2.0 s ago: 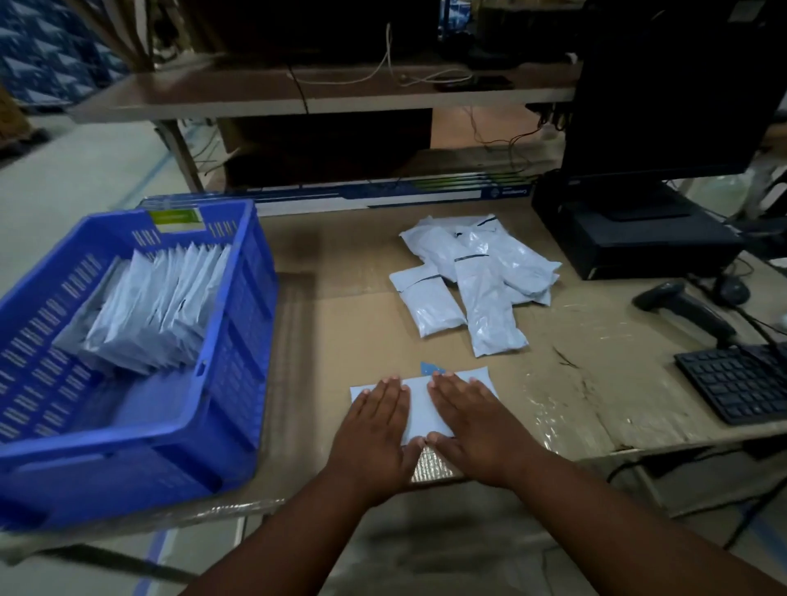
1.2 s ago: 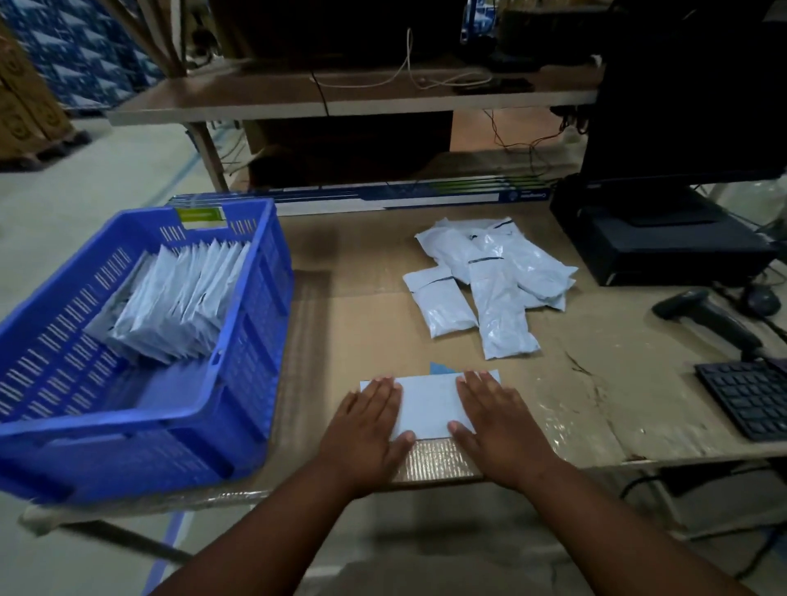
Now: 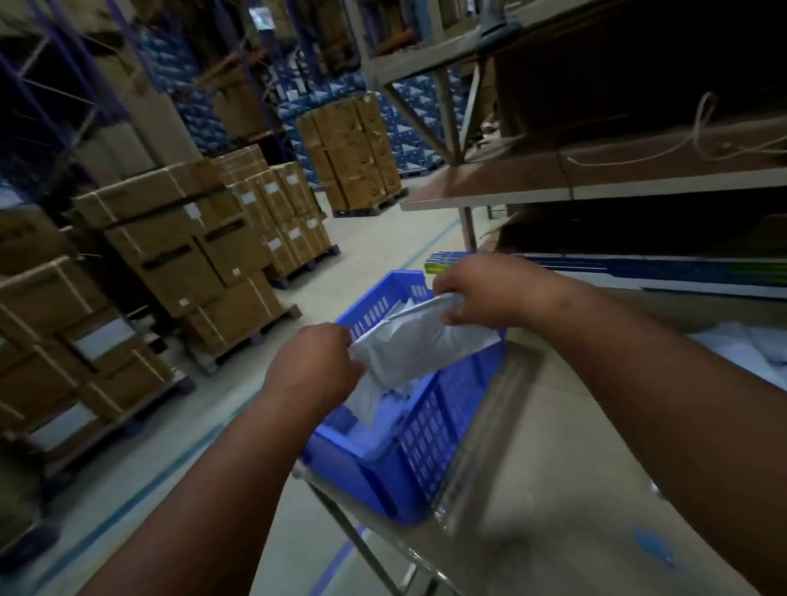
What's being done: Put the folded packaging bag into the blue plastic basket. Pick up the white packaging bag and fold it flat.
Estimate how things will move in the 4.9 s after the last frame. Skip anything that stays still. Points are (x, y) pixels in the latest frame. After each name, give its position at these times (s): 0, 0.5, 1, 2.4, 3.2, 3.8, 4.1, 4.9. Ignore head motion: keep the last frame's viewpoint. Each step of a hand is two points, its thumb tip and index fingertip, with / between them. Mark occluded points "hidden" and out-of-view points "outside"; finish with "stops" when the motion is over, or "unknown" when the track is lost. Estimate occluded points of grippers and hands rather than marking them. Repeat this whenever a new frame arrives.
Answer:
white packaging bag: (416, 348) (339, 371) (346, 384) hidden hidden (337, 399) stops
long white packaging bag: (786, 510) (786, 510) (786, 510) (786, 510) outside (698, 581) (682, 594) (651, 581)
left hand: (358, 364)/(343, 364) (307, 390)/(306, 382) (321, 389)/(325, 382) (510, 366)/(504, 330) (705, 492)/(698, 446) (663, 590)/(655, 511) outside/(631, 562) outside/(695, 542)
right hand: (443, 318)/(441, 303) (364, 348)/(355, 345) (348, 374)/(342, 378) (524, 345)/(521, 330) (780, 537)/outside outside/(701, 537) outside outside/(718, 556)

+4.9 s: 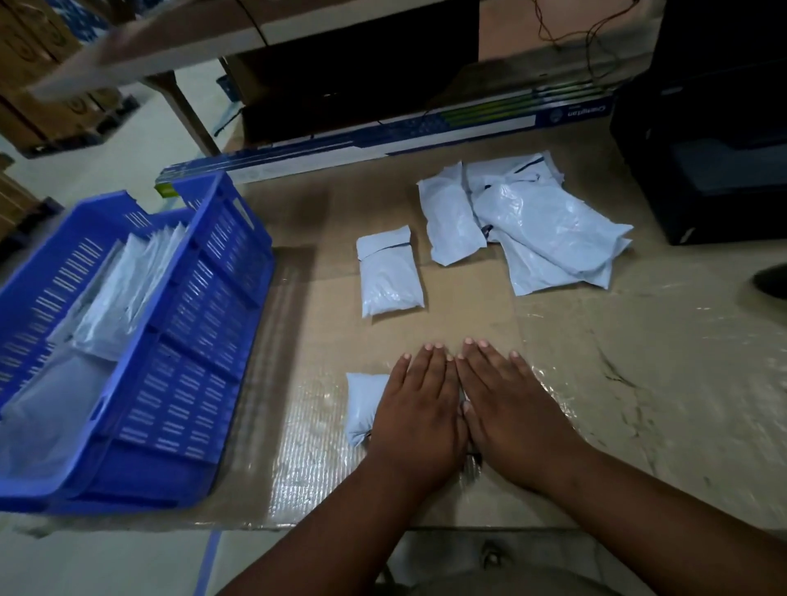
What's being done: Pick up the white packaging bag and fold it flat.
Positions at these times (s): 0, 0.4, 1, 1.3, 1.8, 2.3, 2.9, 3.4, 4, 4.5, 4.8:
long white packaging bag: (424, 412) (423, 409) (431, 403) (431, 401) (433, 398) (437, 404) (432, 398) (439, 396) (436, 395) (428, 409) (432, 412)
left hand: (459, 405)/(450, 360) (455, 400)/(450, 355) (424, 414)/(417, 367) (419, 414)/(416, 373) (415, 404)/(401, 361) (392, 443)/(380, 393) (426, 436)/(418, 380) (442, 443)/(433, 390) (432, 424)/(433, 384) (372, 447)/(352, 394) (415, 420)/(410, 367)
right hand: (470, 402)/(466, 360) (468, 400)/(461, 354) (438, 401)/(434, 369) (435, 405)/(429, 368) (431, 403)/(426, 361) (408, 448)/(394, 395) (441, 431)/(436, 375) (457, 433)/(453, 374) (451, 433)/(447, 380) (487, 429)/(490, 364) (455, 413)/(443, 356)

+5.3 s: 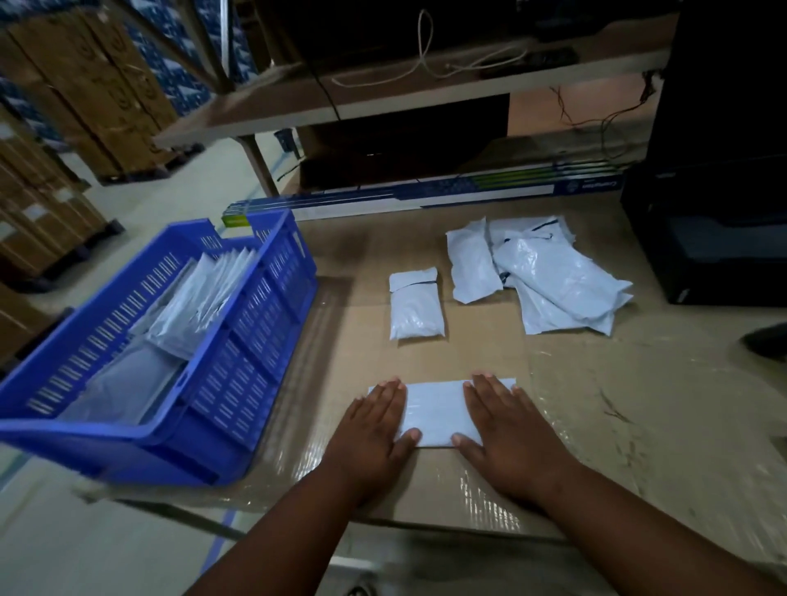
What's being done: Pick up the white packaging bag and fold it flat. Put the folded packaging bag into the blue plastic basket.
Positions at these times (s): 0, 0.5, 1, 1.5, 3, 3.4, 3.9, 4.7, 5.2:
long white packaging bag: (439, 412) (443, 419) (377, 364) (149, 302) (138, 369) (136, 372) stops
small white packaging bag: (416, 305) (416, 305) (416, 305) (416, 305) (416, 305) (416, 305) (416, 305) (422, 299) (433, 394)
left hand: (413, 430)/(398, 388) (407, 444)/(403, 390) (337, 376)/(315, 362) (92, 337)/(40, 337) (79, 385)/(84, 364) (180, 314)/(180, 292) (438, 318)/(432, 242) (444, 337)/(427, 301) (390, 451)/(426, 387)
right hand: (458, 433)/(470, 382) (466, 426)/(455, 362) (408, 345)/(403, 329) (185, 252)/(171, 241) (133, 346)/(115, 346) (203, 301)/(202, 287) (439, 302)/(442, 241) (463, 357)/(480, 330) (468, 404)/(442, 359)

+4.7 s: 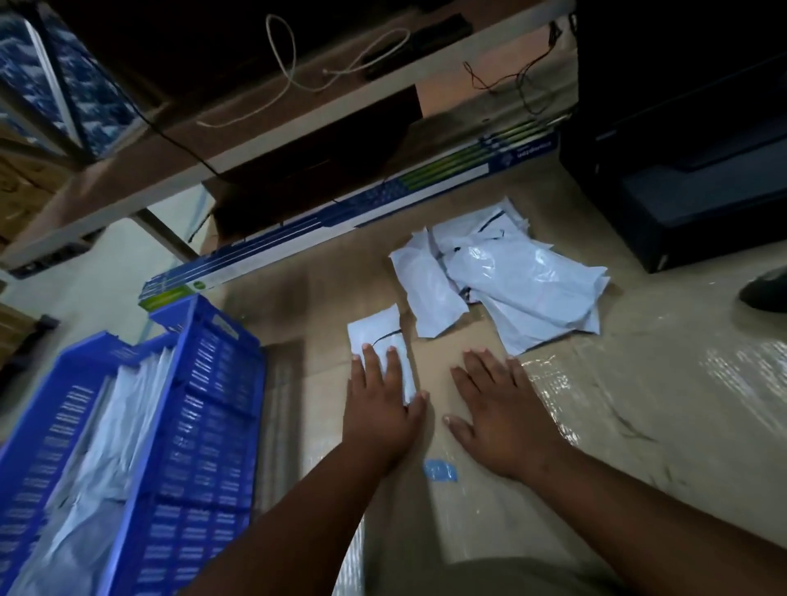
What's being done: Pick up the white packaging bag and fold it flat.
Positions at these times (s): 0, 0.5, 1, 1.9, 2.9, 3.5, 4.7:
small white packaging bag: (382, 356) (427, 493) (435, 555) (458, 514) (444, 517) (446, 510) (450, 490)
left hand: (421, 391)/(390, 351) (398, 570)/(416, 483) (379, 545)/(366, 518) (419, 530)/(399, 474) (444, 513)/(426, 462) (452, 511)/(435, 460) (454, 580)/(410, 501)
right hand: (449, 415)/(458, 369) (471, 476)/(426, 433) (494, 485)/(481, 468) (433, 519)/(419, 468) (460, 508)/(444, 458) (464, 503)/(450, 453) (449, 565)/(419, 487)

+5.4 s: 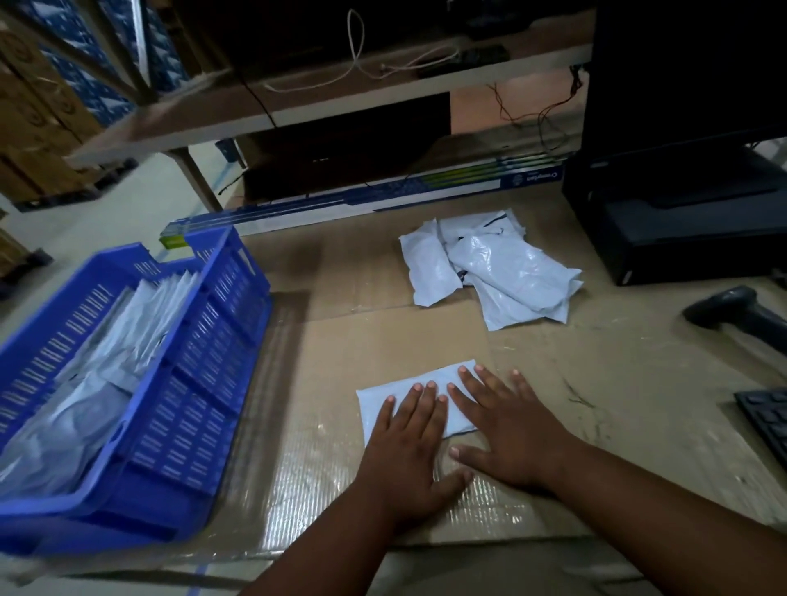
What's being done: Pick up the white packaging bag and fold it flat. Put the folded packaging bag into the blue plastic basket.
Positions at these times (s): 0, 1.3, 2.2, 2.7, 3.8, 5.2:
small white packaging bag: (422, 404) (422, 406) (345, 384) (40, 380) (73, 413) hidden
left hand: (465, 467)/(442, 399) (410, 436)/(393, 389) (321, 385)/(299, 374) outside (12, 442)/(16, 424) (479, 322)/(475, 300)
right hand: (454, 448)/(451, 382) (442, 415)/(438, 370) (353, 361)/(359, 342) (50, 343)/(47, 329) (66, 402)/(54, 403) (521, 322)/(529, 289)

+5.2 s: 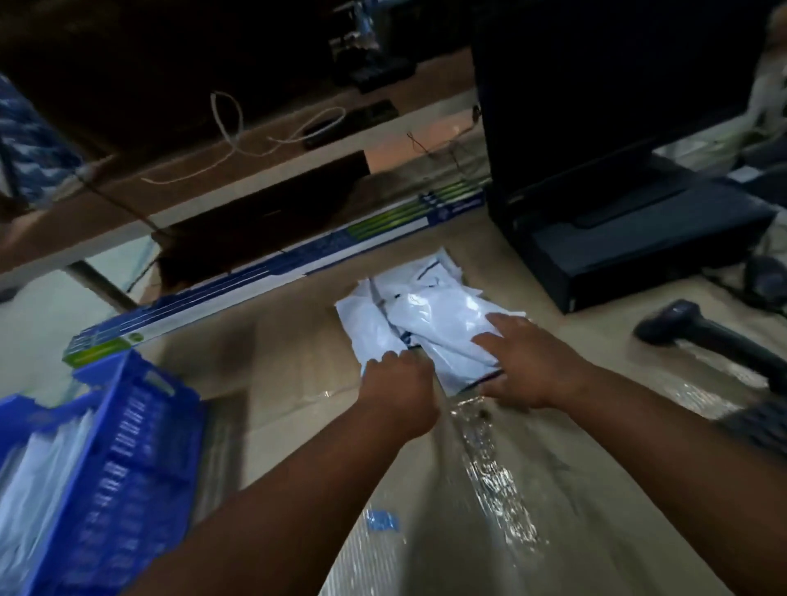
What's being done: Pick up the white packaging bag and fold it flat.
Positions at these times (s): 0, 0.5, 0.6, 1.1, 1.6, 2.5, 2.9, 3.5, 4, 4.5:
glossy white packaging bag: (455, 320) (452, 319) (453, 324) (416, 447) (376, 559) (332, 589) (353, 567) (351, 568) (352, 566) (353, 558)
left hand: (432, 401)/(423, 373) (442, 390)/(431, 386) (440, 396)/(426, 389) (371, 518)/(355, 449) outside/(322, 575) outside/(247, 562) outside/(287, 548) outside/(290, 548) (338, 583)/(328, 525) (339, 584)/(328, 523)
right hand: (476, 392)/(477, 345) (474, 363)/(486, 308) (478, 366)/(487, 312) (463, 482)/(434, 425) (467, 563)/(433, 546) (369, 495)/(369, 467) (322, 590)/(315, 529) (314, 590)/(306, 529) (351, 572)/(348, 514) (349, 578)/(346, 508)

